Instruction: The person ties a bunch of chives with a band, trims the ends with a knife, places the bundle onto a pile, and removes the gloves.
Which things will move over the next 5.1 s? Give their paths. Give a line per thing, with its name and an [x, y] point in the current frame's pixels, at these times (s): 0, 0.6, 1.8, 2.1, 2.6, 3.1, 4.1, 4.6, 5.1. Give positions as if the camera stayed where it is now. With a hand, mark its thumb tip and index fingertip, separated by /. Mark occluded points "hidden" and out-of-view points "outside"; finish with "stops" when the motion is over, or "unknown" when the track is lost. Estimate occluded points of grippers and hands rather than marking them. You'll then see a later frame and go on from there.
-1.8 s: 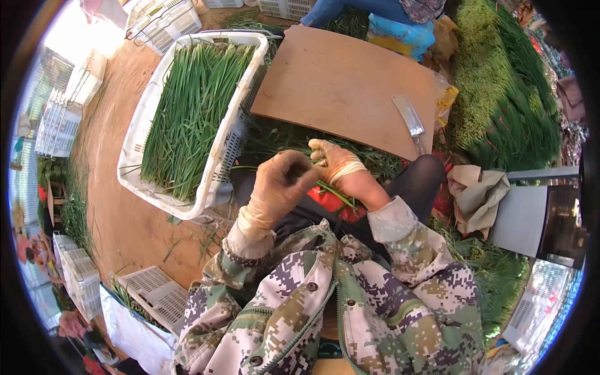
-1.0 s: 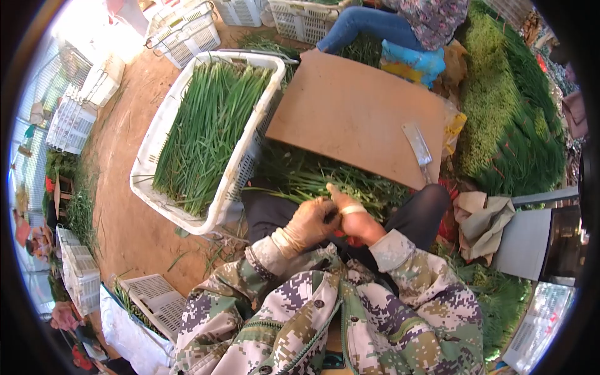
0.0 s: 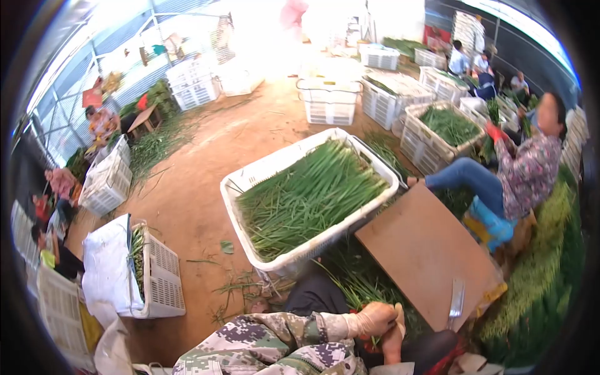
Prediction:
tan rubber glove: [397, 324] [399, 324] [415, 301] [420, 302] [398, 306] [409, 307] [399, 317] [415, 296] [406, 294]
left hand: [392, 322]/[389, 319] [393, 323]/[396, 320] [389, 311]/[392, 305] [411, 300]/[408, 300] [392, 301]/[390, 308] [383, 273]/[383, 277] [399, 277]/[394, 286] [403, 315]/[395, 306] [392, 307]/[393, 301]
right hand: [403, 308]/[388, 307] [393, 309]/[389, 304] [416, 298]/[422, 281] [413, 300]/[425, 278] [388, 307]/[395, 284] [425, 297]/[410, 284] [415, 300]/[390, 291] [430, 289]/[421, 276] [410, 286]/[413, 275]

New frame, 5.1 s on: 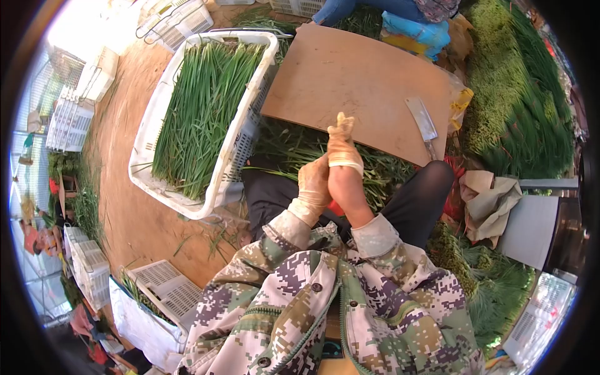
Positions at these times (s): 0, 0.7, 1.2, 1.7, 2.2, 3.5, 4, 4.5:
tan rubber glove: [343, 146] [343, 176] [343, 196] [341, 196] [332, 213] [339, 249] [359, 225] [353, 230]
left hand: [340, 169]/[336, 161] [327, 200]/[335, 179] [334, 213]/[330, 211] [337, 217]/[334, 213] [307, 173]/[310, 178] [298, 182]/[297, 192] [286, 140]/[306, 159] [290, 188]/[317, 180]
right hand: [336, 137]/[334, 119] [320, 188]/[316, 172] [334, 215]/[336, 220] [318, 218]/[302, 196] [316, 224]/[292, 210] [320, 268]/[303, 256] [345, 194]/[308, 188] [354, 176]/[310, 188]

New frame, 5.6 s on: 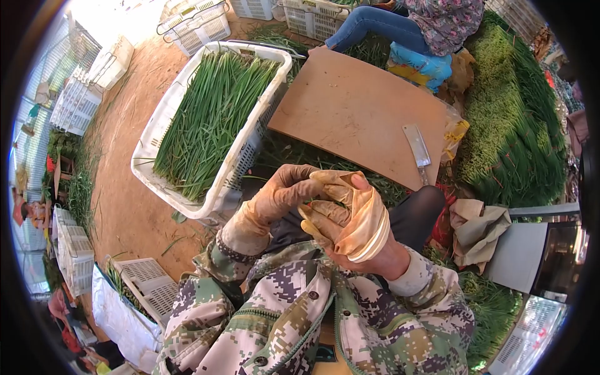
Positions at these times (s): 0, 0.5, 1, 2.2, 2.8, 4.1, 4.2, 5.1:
tan rubber glove: [354, 218] [352, 214] [369, 217] [327, 232] [377, 208] [365, 188] [364, 189] [359, 200]
left hand: [315, 185]/[334, 183] [320, 175]/[327, 186] [337, 166]/[339, 176] [361, 190]/[365, 206] [352, 163]/[369, 182] [356, 186]/[349, 187] [353, 186]/[347, 190] [361, 192]/[359, 179]
right hand: [334, 212]/[314, 192] [320, 229]/[309, 203] [339, 236]/[320, 221] [354, 263]/[346, 239] [373, 207]/[369, 183] [395, 192]/[377, 169] [393, 193]/[376, 170] [386, 205]/[365, 180]

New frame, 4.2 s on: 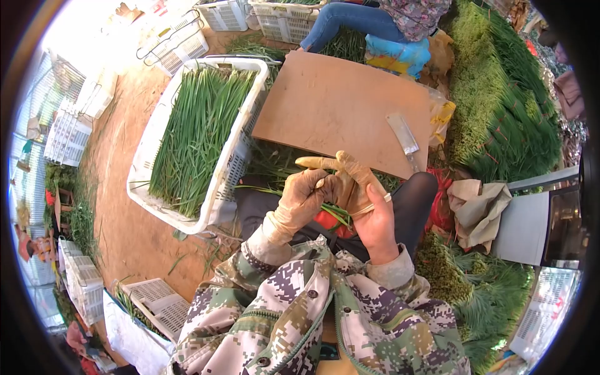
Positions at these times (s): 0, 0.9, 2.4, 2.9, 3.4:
tan rubber glove: [352, 184] [348, 196] [280, 163] stops
loose chive stalks: [334, 212] [334, 212] [334, 212] [305, 170] [306, 162]
left hand: [333, 182]/[328, 187] [338, 187]/[336, 174] [231, 144]/[231, 142] [260, 138]/[268, 141] [226, 134]/[253, 142]
right hand: [372, 183]/[352, 163] [365, 197]/[342, 175] [382, 184]/[377, 181] [314, 175]/[311, 178] [332, 173]/[325, 178]

